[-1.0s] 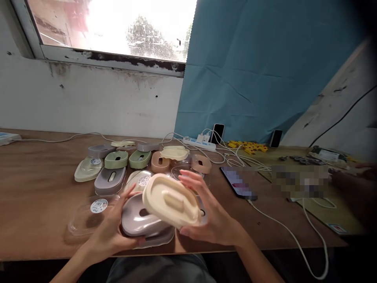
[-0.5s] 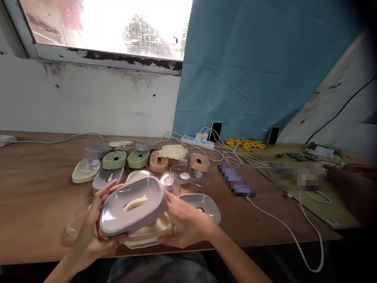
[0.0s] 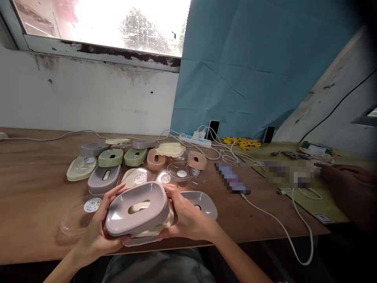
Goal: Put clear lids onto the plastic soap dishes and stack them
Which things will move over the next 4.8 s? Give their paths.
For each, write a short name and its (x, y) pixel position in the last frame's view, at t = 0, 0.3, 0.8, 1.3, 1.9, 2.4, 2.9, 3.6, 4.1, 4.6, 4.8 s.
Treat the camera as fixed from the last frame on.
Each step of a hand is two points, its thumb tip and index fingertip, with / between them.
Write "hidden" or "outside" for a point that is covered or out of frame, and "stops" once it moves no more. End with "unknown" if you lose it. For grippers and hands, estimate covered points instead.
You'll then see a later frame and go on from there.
purple soap dish: (137, 208) (144, 207) (147, 211) (147, 214) stops
clear lid with sticker: (85, 215) (85, 215) (85, 215) (85, 215) (85, 215) (112, 217) (137, 219) (151, 215) (154, 215) stops
purple soap dish: (143, 239) (143, 239) (143, 239) (143, 239) (148, 244) (147, 243) (150, 243) hidden hidden hidden (157, 238)
left hand: (132, 228)/(124, 185) (136, 227)/(133, 183) (132, 230)/(141, 192) (132, 232)/(141, 196) (133, 243)/(134, 192) unknown
right hand: (160, 244)/(159, 186) (160, 239)/(158, 184) (161, 240)/(158, 186) (160, 242)/(156, 192) (160, 250)/(153, 195) (159, 248)/(160, 185) (159, 250)/(165, 180) (158, 252)/(166, 179) (158, 254)/(166, 179) (158, 255)/(159, 185) (158, 249)/(154, 194)

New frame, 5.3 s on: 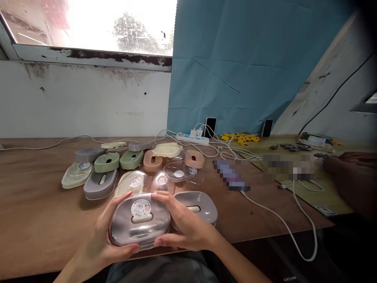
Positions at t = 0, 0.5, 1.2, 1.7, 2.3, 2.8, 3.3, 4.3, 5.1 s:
clear lid with sticker: (178, 171) (178, 171) (178, 171) (178, 171) (178, 171) (178, 171) (178, 171) (180, 163) (193, 198)
left hand: (138, 238)/(131, 193) (137, 242)/(124, 190) (135, 250)/(120, 190) (135, 249)/(116, 189) (135, 247)/(117, 189) (130, 242)/(127, 196) (131, 237)/(127, 197) unknown
right hand: (155, 252)/(151, 196) (157, 250)/(152, 197) (155, 244)/(155, 198) (151, 243)/(152, 197) (157, 244)/(156, 200) (158, 245)/(158, 202) (162, 245)/(156, 200) (188, 168)/(183, 163) (192, 205)/(183, 181)

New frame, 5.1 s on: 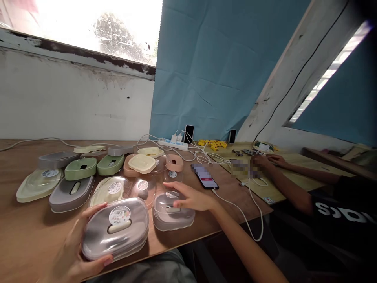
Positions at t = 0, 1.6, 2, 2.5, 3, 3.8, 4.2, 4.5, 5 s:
purple soap dish: (117, 228) (117, 228) (103, 231) (53, 233) outside outside stops
clear lid with sticker: (118, 223) (118, 224) (104, 227) (54, 228) outside outside stops
purple soap dish: (123, 252) (121, 254) (107, 257) (55, 258) outside outside stops
purple soap dish: (173, 211) (176, 211) (174, 210) (176, 199) (179, 199) stops
clear lid with sticker: (172, 200) (175, 206) (175, 206) (176, 195) (179, 194) stops
purple soap dish: (72, 193) (72, 193) (72, 193) (72, 193) (72, 193) (85, 201) (97, 219) (103, 222) (114, 223)
clear lid with sticker: (113, 191) (113, 191) (113, 191) (113, 191) (108, 191) (120, 183) (125, 183) (142, 170) (128, 185)
cream soap dish base: (107, 193) (107, 193) (107, 193) (107, 193) (100, 196) (117, 185) stops
left hand: (111, 247)/(104, 205) (110, 255)/(100, 202) (88, 254)/(84, 209) unknown
right hand: (171, 206)/(163, 184) (181, 231)/(170, 202) (180, 231)/(169, 201) (181, 207)/(172, 186) (87, 237)/(81, 218) (114, 207)/(109, 195) (127, 190)/(121, 180) (143, 172)/(138, 161) (145, 189)/(133, 185)

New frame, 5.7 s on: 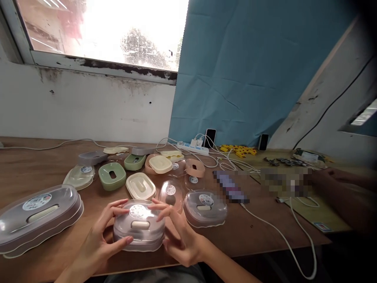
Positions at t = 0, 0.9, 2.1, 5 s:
purple soap dish: (140, 226) (139, 228) (138, 237) hidden
clear lid with sticker: (140, 219) (138, 222) (136, 232) hidden
left hand: (131, 230)/(128, 214) (133, 241)/(136, 211) (130, 262)/(134, 216) unknown
right hand: (167, 242)/(158, 224) (158, 252)/(144, 219) (147, 276)/(144, 219) (196, 169)/(195, 170)

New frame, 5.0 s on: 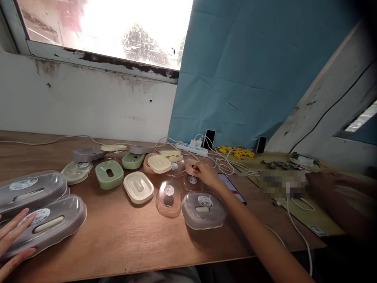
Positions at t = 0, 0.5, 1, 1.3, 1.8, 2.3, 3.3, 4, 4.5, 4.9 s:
pink soap dish: (192, 167) (165, 163) (137, 183) (137, 187) (135, 220) (133, 242) (136, 238) stops
clear lid with sticker: (168, 197) (168, 197) (168, 197) (168, 197) (168, 197) (168, 197) (170, 196) (171, 186) (135, 195) (133, 193)
right hand: (195, 170)/(194, 171) (174, 172)/(171, 174) (148, 191)/(145, 195) (153, 196)/(148, 202) (160, 238)/(148, 231) (148, 282)/(146, 214) (167, 213)/(158, 199) (175, 191)/(169, 185) (156, 207)/(146, 187) (133, 207)/(136, 176)

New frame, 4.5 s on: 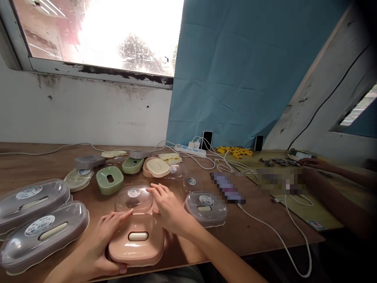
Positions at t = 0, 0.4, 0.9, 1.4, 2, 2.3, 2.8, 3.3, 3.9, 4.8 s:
purple soap dish: (205, 209) (205, 209) (205, 209) (205, 209) (205, 209) (203, 211) (181, 203) (170, 193) (176, 190) (176, 190)
clear lid with sticker: (206, 204) (206, 204) (206, 204) (206, 204) (206, 204) (203, 206) (181, 199) (169, 188) (176, 186) (176, 186)
pink soap dish: (137, 238) (137, 237) (136, 233) (135, 233) (137, 232) (135, 215) (135, 207) (146, 215) (158, 211) (190, 207)
clear lid with sticker: (134, 198) (133, 197) (134, 229) (134, 228) (139, 226) (135, 209) (136, 200) (148, 210) (160, 206) (197, 202)
cream soap dish base: (158, 167) (158, 167) (158, 167) (158, 167) (158, 167) (158, 167) (158, 167) (158, 167) (158, 167) (152, 175)
left hand: (118, 260)/(133, 212) (117, 259)/(128, 207) (121, 255)/(119, 199) (124, 256)/(122, 201) (125, 242)/(130, 209) (118, 223)/(128, 204) (122, 232)/(135, 217) (130, 244)/(148, 229) (132, 212)/(142, 207) (154, 185)/(150, 187)
right hand: (155, 209)/(146, 190) (134, 211)/(135, 180) (139, 263)/(133, 212) (135, 270)/(127, 214) (140, 266)/(139, 208) (206, 225)/(199, 196) (183, 220)/(184, 195) (152, 238)/(150, 204) (159, 239)/(150, 210) (186, 226)/(182, 199)

